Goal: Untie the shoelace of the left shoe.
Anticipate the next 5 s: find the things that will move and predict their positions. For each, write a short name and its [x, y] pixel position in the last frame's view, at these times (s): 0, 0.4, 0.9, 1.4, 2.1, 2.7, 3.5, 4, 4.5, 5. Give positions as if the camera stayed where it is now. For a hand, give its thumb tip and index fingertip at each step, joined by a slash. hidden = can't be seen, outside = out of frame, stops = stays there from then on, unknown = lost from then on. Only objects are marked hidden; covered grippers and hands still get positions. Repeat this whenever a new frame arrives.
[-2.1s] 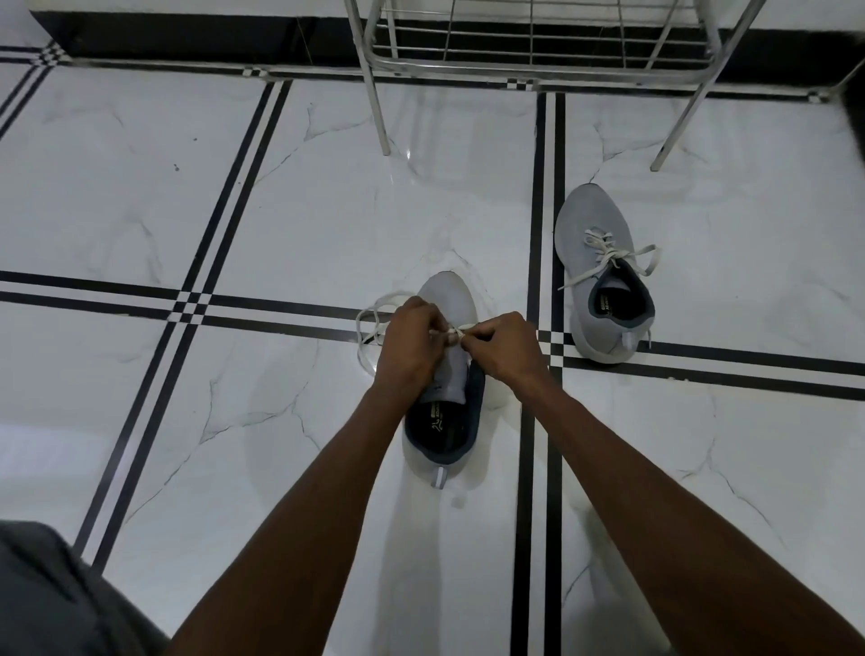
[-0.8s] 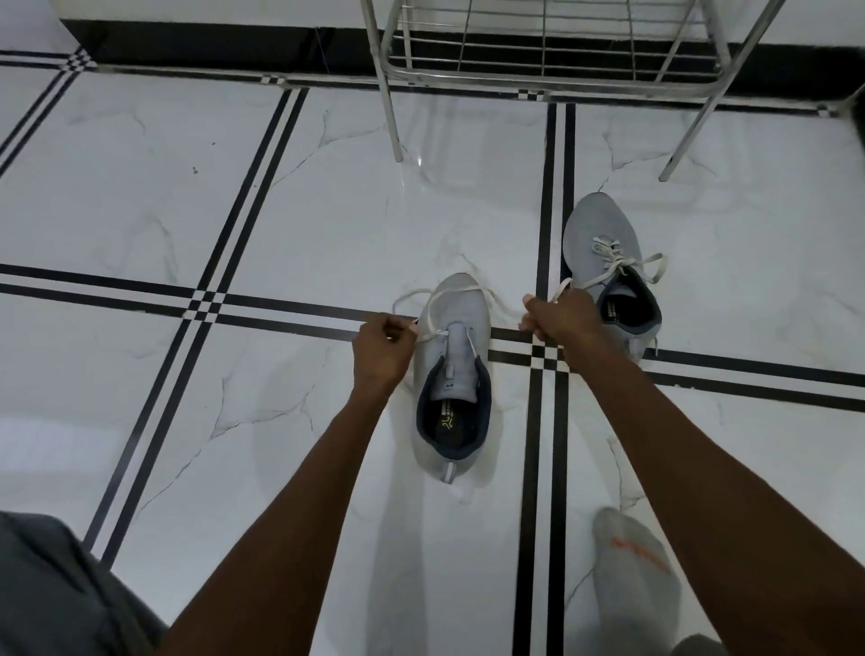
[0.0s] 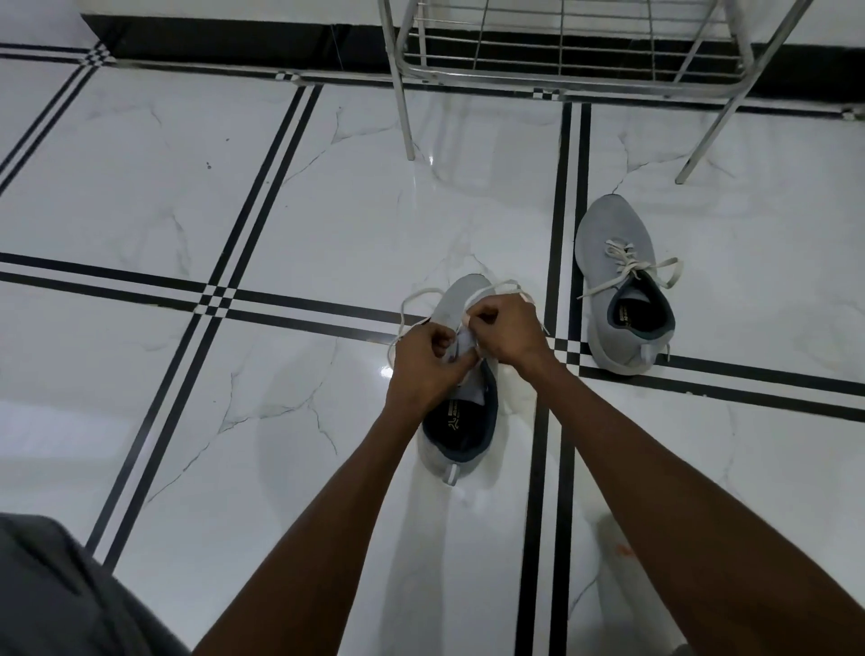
white shoelace: [468, 311] [475, 326] [530, 313] [481, 329] [560, 313] [492, 328] [558, 325] stops
left hand: [473, 342]/[457, 342] [441, 344]/[442, 368] [445, 335]/[450, 342] [442, 340]/[448, 345] [447, 338]/[444, 331] [442, 338]/[443, 333] [445, 337]/[444, 336] [451, 338]/[453, 342] [448, 334]/[452, 347] [443, 336]/[443, 342]
right hand: [473, 316]/[468, 318] [515, 314]/[525, 322] [467, 328]/[466, 332] [502, 319]/[505, 302] [479, 320]/[483, 296] [507, 319]/[514, 288] [464, 332]/[469, 340] [518, 320]/[520, 326] [471, 331]/[475, 340] [481, 333]/[492, 345]

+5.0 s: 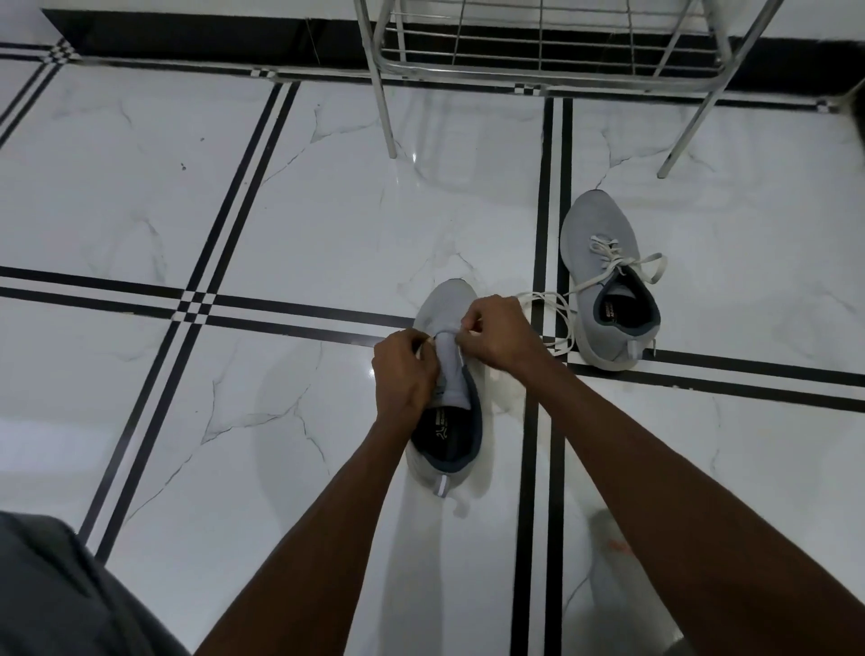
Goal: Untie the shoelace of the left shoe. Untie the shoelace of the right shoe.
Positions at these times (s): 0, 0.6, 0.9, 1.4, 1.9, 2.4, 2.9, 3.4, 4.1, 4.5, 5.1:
grey sneaker: [449, 383] [449, 386] [454, 392] [442, 372] [442, 372] [442, 372] [446, 386] [398, 364] [369, 344] stops
grey sneaker: [608, 280] [608, 280] [608, 280] [608, 280] [608, 280] [608, 280] [608, 280] [608, 280] [598, 261] [598, 284] [539, 339]
white shoelace: [547, 319] [517, 325] [504, 345] [580, 290] [702, 361] stops
white shoelace: [616, 260] [616, 260] [616, 260] [616, 260] [616, 260] [616, 260] [616, 260] [616, 260] [616, 260] [616, 260] [548, 321]
left hand: [429, 338]/[430, 344] [444, 315]/[441, 319] [471, 313]/[468, 302] [598, 284]/[602, 277] [749, 341]/[737, 349] [688, 273]/[691, 273] [447, 309]/[438, 298] [374, 322]/[369, 328] [493, 267]/[486, 256] [590, 277]/[579, 268] [527, 337]/[514, 344]
right hand: [467, 333]/[478, 345] [520, 344]/[528, 313] [530, 341]/[522, 333] [597, 279]/[600, 270] [731, 347]/[727, 350] [681, 279]/[677, 279] [506, 306]/[517, 296] [412, 329]/[426, 317] [595, 269]/[603, 261] [634, 319]/[637, 292] [552, 339]/[564, 342]

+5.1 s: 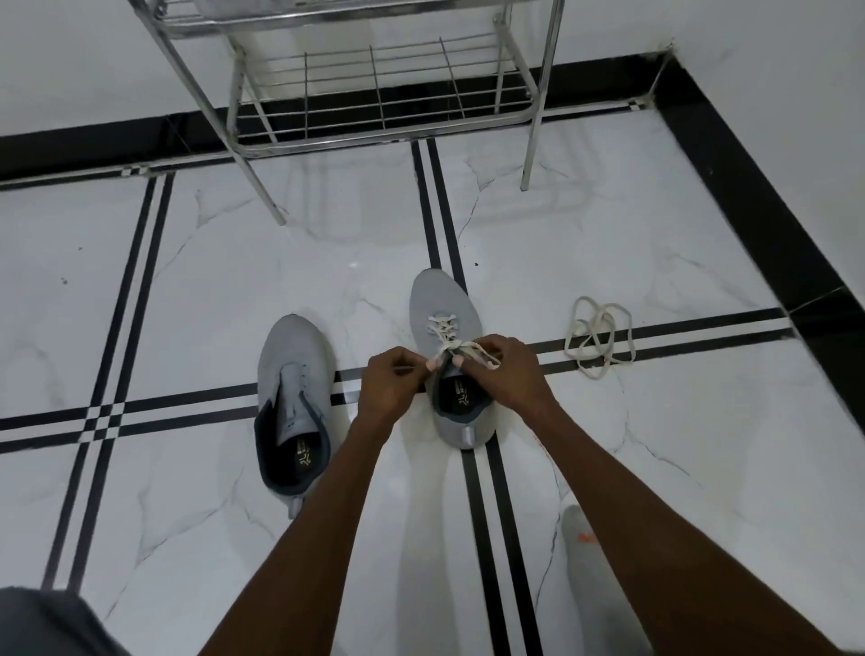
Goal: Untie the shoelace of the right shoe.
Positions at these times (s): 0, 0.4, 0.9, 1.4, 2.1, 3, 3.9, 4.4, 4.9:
white shoelace: [451, 342] [439, 334] [449, 334] [444, 337] [435, 337] [432, 335] [434, 341] stops
left hand: [434, 363]/[425, 372] [333, 340]/[330, 348] [446, 346]/[433, 360] [448, 364]/[432, 358] [423, 363]/[424, 344] [416, 339]/[422, 341] [432, 355]/[423, 334] [386, 340]/[356, 324] [399, 364]/[400, 368]
right hand: [456, 359]/[469, 357] [449, 359]/[462, 351] [489, 319]/[488, 324] [451, 369]/[467, 359] [457, 351]/[462, 354] [460, 349]/[460, 355] [458, 353]/[458, 360] [460, 357]/[464, 363] [462, 358]/[454, 346]

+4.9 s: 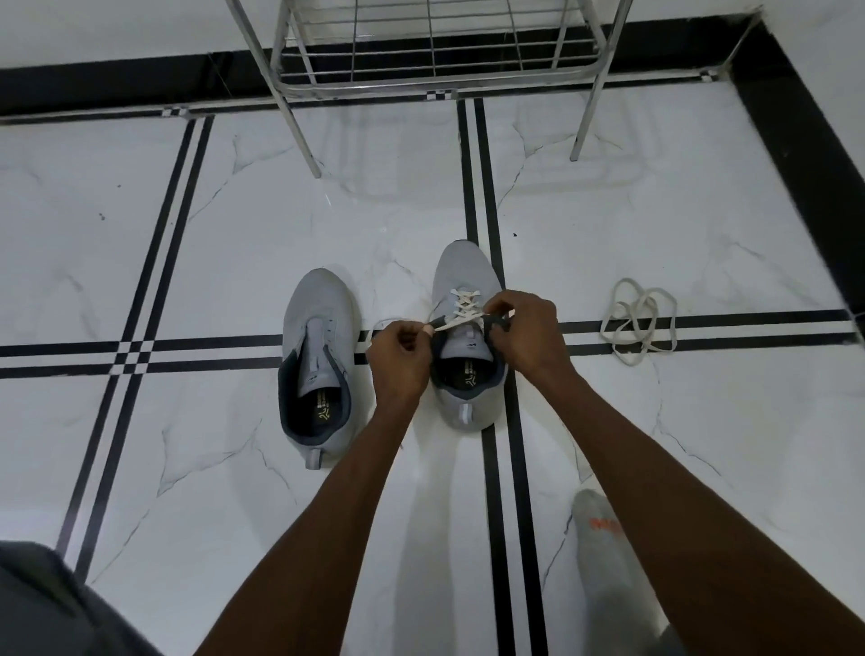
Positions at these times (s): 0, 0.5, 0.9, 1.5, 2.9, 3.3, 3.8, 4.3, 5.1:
white shoelace: [464, 311] [464, 307] [463, 301] [447, 322] [460, 302] [460, 310] [458, 312] stops
left hand: [427, 328]/[428, 332] [437, 326]/[436, 329] [441, 325]/[441, 328] [433, 326]/[434, 328] [446, 323]/[448, 305] [417, 301]/[421, 303] [399, 296]/[405, 293] [407, 299]/[411, 301] [421, 303]/[393, 294]
right hand: [493, 328]/[486, 315] [489, 308]/[485, 310] [453, 333]/[453, 333] [447, 329]/[449, 327] [479, 320]/[480, 323] [490, 321]/[488, 324] [490, 323]/[488, 331] [491, 326]/[486, 332] [481, 331]/[483, 330]

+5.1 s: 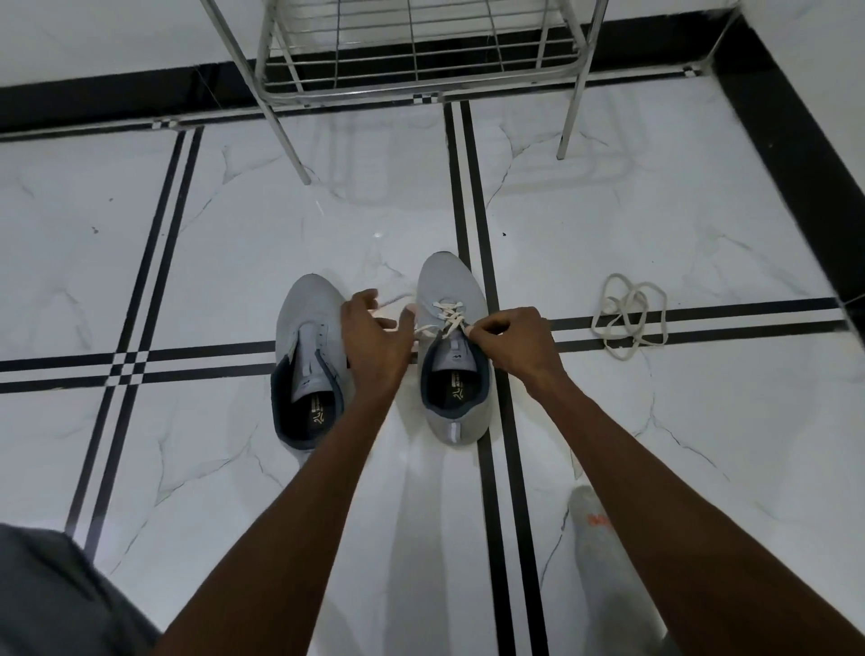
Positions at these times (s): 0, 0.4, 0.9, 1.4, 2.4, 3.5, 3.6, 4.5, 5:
white shoelace: [445, 317] [448, 318] [445, 316] [440, 320] [427, 330] [442, 319] [443, 320] [453, 321] [455, 322]
left hand: [410, 305]/[382, 296] [413, 335]/[418, 333] [414, 333]/[416, 330] [422, 332]/[423, 332] [418, 332]/[419, 329] [419, 342]/[413, 324] [428, 338]/[436, 317] [439, 318]/[440, 320] [449, 326]/[452, 328]
right hand: [471, 330]/[473, 329] [473, 330]/[473, 319] [476, 303]/[472, 310] [452, 321]/[449, 326] [437, 333]/[434, 333] [470, 328]/[473, 333] [459, 330]/[462, 336] [473, 329]/[467, 332] [474, 332]/[468, 338]

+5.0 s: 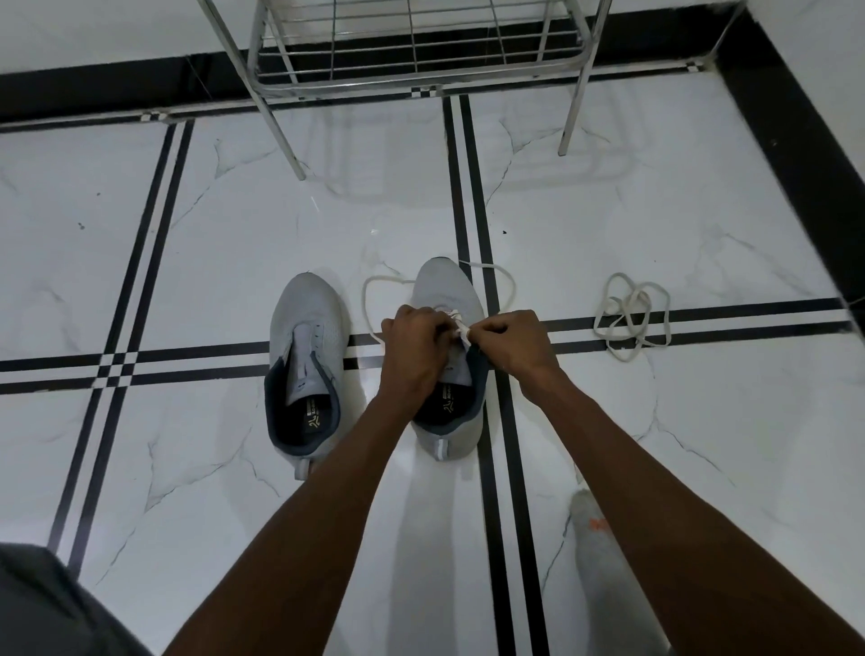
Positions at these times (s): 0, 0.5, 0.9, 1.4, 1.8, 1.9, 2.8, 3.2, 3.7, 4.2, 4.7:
white shoelace: [456, 323] [456, 326] [438, 323] [434, 328] [447, 326] [438, 325] [434, 326] [434, 328] [432, 325] [436, 326] [441, 321]
left hand: [449, 327]/[452, 329] [445, 324]/[451, 326] [408, 312]/[405, 297] [378, 307]/[371, 307] [439, 346]/[433, 343] [430, 340]/[432, 335] [426, 334]/[424, 335] [422, 334]/[419, 334] [417, 336]/[415, 334] [412, 338]/[408, 337] [415, 337]/[416, 323]
right hand: [474, 333]/[468, 339] [473, 334]/[468, 343] [477, 338]/[471, 347] [481, 338]/[477, 347] [463, 334]/[466, 323] [449, 342]/[447, 334] [451, 322]/[445, 329] [433, 338]/[438, 337] [445, 326]/[442, 321] [471, 298]/[499, 294] [470, 330]/[465, 333]

